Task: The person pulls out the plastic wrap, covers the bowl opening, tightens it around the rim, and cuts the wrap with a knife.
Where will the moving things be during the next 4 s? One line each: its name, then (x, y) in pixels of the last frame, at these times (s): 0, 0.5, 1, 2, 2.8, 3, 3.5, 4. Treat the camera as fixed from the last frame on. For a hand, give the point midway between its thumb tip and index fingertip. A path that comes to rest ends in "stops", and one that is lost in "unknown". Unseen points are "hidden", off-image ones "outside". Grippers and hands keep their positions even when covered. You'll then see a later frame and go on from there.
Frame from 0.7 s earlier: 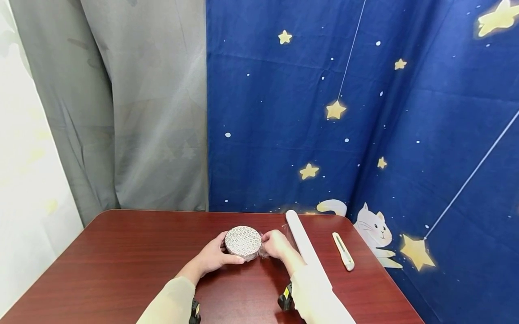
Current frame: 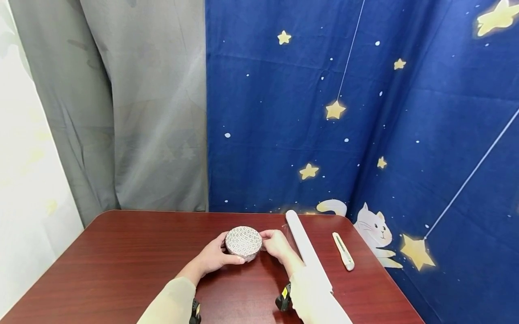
right hand: (252, 242) (248, 250) (245, 250) (250, 256) (254, 247) (252, 251) (247, 260) (248, 261)

